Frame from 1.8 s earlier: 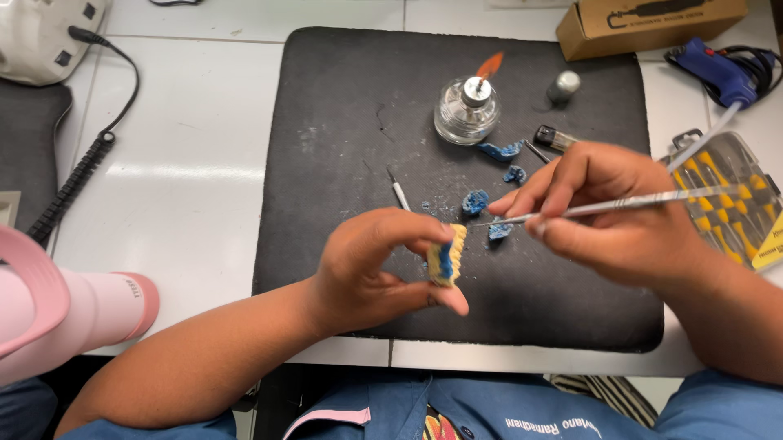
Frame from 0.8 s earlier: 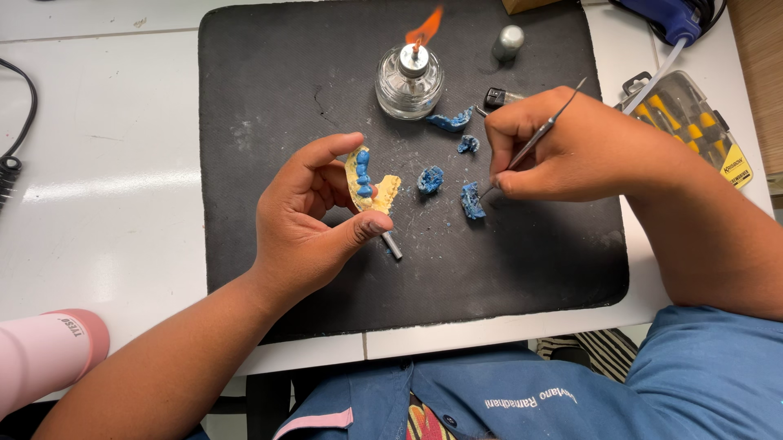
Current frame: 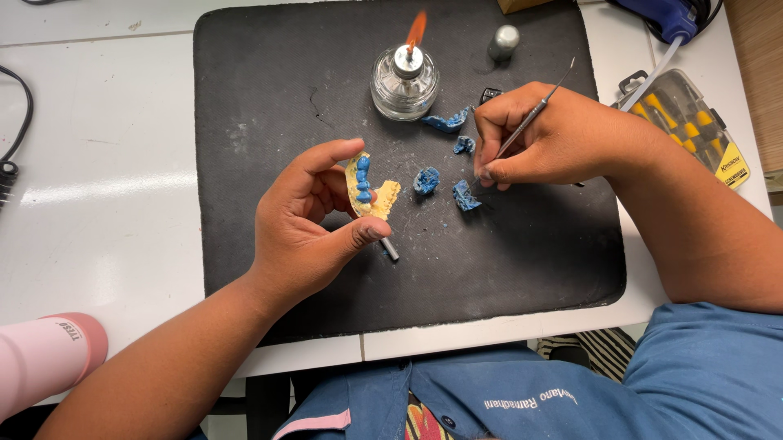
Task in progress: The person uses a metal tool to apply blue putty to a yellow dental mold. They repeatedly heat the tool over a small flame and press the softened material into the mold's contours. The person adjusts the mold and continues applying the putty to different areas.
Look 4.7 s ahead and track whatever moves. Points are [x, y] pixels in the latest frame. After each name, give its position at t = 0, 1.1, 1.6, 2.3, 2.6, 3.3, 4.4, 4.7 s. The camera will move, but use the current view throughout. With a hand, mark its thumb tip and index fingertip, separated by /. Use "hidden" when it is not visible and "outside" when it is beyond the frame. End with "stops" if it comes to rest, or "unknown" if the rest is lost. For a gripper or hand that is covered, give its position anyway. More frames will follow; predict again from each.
yellow dental mold: [368, 192] [369, 198] [369, 194] [370, 197] [379, 196] [364, 233] [360, 245] [361, 246]
double-ended metal wax tool: [524, 126] [522, 108] [534, 69] [520, 37] [521, 36] [489, 241] [504, 267] [504, 270]
oblong blue wax chunk: [466, 197] [454, 166] [420, 231] [420, 231] [420, 231] [420, 231] hidden hidden
left hand: [388, 236]/[360, 148] [388, 238]/[366, 153] [383, 233]/[367, 149] [382, 233]/[361, 140] [389, 233]/[369, 142] [400, 263]/[332, 219] [401, 271]/[333, 245] [403, 271]/[335, 247]
right hand: [485, 177]/[497, 170] [475, 148]/[487, 140] [480, 94]/[490, 95] [471, 31]/[475, 24] [473, 32]/[473, 25] [444, 247]/[463, 232] [427, 268]/[445, 258] [427, 273]/[441, 264]

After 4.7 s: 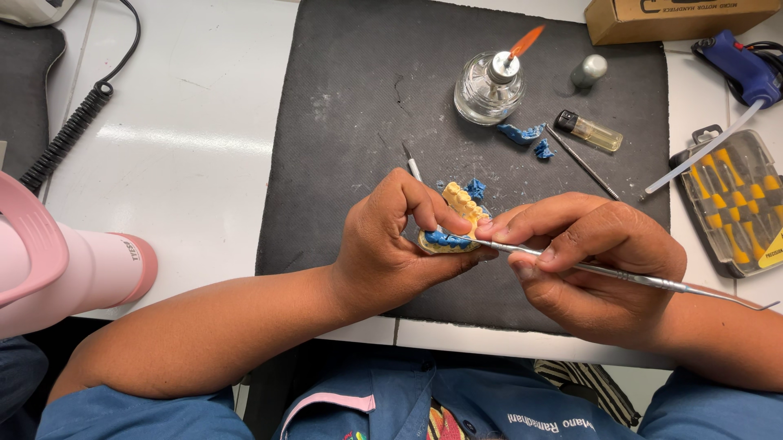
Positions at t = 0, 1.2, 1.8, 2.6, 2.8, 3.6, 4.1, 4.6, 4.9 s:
yellow dental mold: [454, 225] [454, 226] [454, 226] [458, 228] [461, 231] [469, 235] [507, 217] [488, 186] [472, 174]
double-ended metal wax tool: [612, 274] [612, 274] [613, 276] [612, 276] [630, 281] [558, 213] [597, 183] [650, 139] [663, 69]
left hand: [487, 259]/[432, 220] [487, 259]/[434, 223] [489, 260]/[434, 224] [487, 264]/[435, 231] [487, 271]/[431, 240] [488, 267]/[445, 242] [483, 265]/[471, 198] [471, 239]/[481, 142] [464, 221]/[460, 129]
right hand: [521, 264]/[547, 256] [520, 268]/[542, 260] [519, 269]/[541, 262] [524, 267]/[548, 259] [555, 274]/[580, 259] [506, 231]/[530, 212] [533, 201]/[566, 174] [630, 139]/[606, 129] [637, 60]/[639, 47]

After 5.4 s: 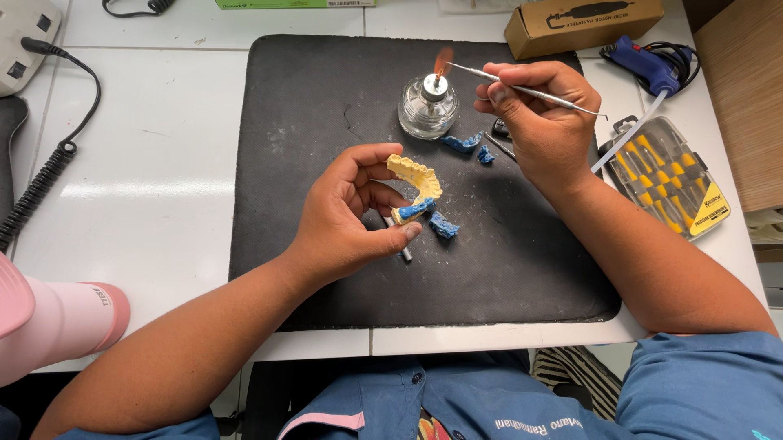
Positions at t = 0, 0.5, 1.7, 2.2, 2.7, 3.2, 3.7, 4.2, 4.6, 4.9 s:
yellow dental mold: [417, 188] [415, 186] [418, 185] [415, 185] [411, 186] [396, 175] [401, 184] [398, 182] stops
double-ended metal wax tool: [526, 90] [528, 90] [519, 180] [521, 180] [519, 185] [551, 151] [559, 150] [550, 80] [542, 82] [533, 85]
left hand: [416, 230]/[401, 152] [416, 230]/[395, 150] [418, 229]/[397, 151] [413, 231]/[394, 149] [410, 231]/[390, 150] [402, 217]/[375, 143] [404, 232]/[376, 151] [400, 226]/[377, 149] [402, 225]/[379, 147] [407, 222]/[378, 145]
right hand: [497, 85]/[500, 77] [498, 86]/[502, 80] [497, 192]/[508, 185] [492, 199]/[500, 190] [491, 200]/[494, 196] [535, 160]/[543, 150] [534, 147]/[543, 137] [527, 79]/[539, 67] [512, 83]/[523, 72] [505, 85]/[515, 75]

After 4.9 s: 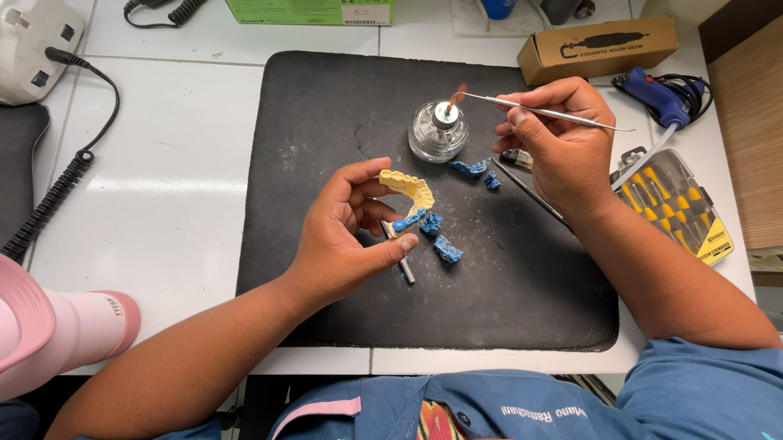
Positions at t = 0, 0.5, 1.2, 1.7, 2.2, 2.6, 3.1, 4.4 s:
yellow dental mold: [409, 199] [410, 204] [412, 225] [412, 227] [413, 228] [413, 228] [413, 229] [399, 197]
double-ended metal wax tool: [546, 112] [531, 151] [530, 247] [529, 259] [530, 262] [530, 262] [529, 261] hidden
left hand: [412, 244]/[387, 165] [406, 246]/[390, 171] [400, 266]/[396, 190] [403, 270]/[399, 193] [404, 271]/[400, 193] [402, 273]/[399, 195] [403, 273]/[397, 196] [389, 249]/[375, 168]
right hand: [517, 111]/[529, 101] [509, 159]/[525, 143] [484, 253]/[499, 245] [479, 264]/[494, 256] [477, 267]/[495, 262] [479, 268]/[496, 264] [481, 268]/[497, 261] [507, 250]/[553, 244]

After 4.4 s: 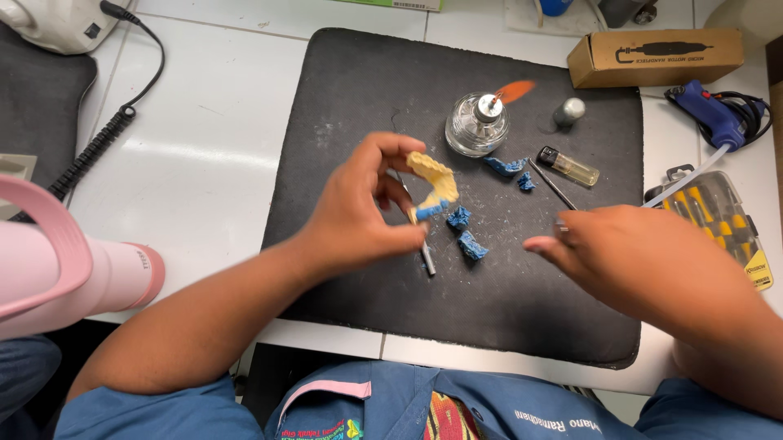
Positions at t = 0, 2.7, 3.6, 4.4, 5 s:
yellow dental mold: [434, 186] [370, 135] [370, 135] [384, 136] [422, 109]
double-ended metal wax tool: hidden [524, 246] [524, 246] [552, 261] [632, 88]
pink tumbler with handle: [64, 269] outside outside stops
left hand: [420, 236]/[416, 153] outside outside [395, 173]/[382, 116] [423, 142]/[419, 74]
right hand: [538, 251]/[587, 250] [546, 363]/[566, 335] [538, 291]/[568, 277] [550, 270]/[558, 261] [655, 83]/[630, 84]

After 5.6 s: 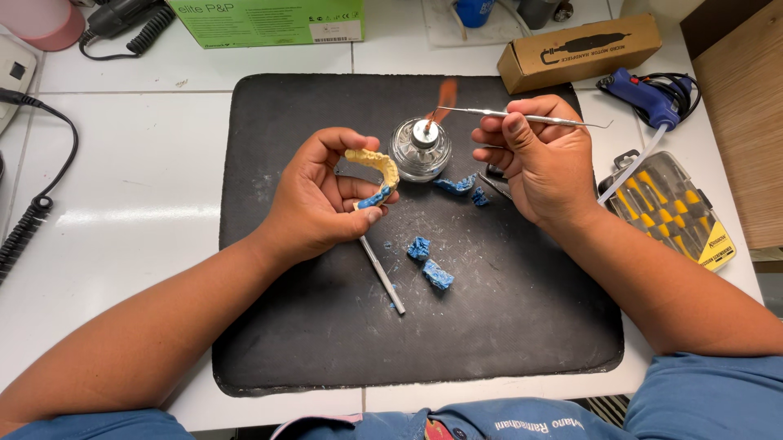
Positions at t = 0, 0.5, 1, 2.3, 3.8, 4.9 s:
yellow dental mold: [377, 176] [385, 170] [381, 169] [362, 156] [390, 176] [418, 238]
double-ended metal wax tool: [524, 116] [523, 117] [518, 120] [494, 210] [528, 117] [551, 255]
left hand: [374, 211]/[366, 143] [378, 208]/[375, 128] [368, 205]/[371, 125] [360, 191]/[346, 123] [387, 225]/[371, 143] [398, 282]/[407, 199]
right hand: [515, 115]/[513, 108] [518, 114]/[516, 109] [514, 119]/[513, 114] [466, 245]/[478, 236] [519, 115]/[525, 103] [489, 263]/[519, 242]

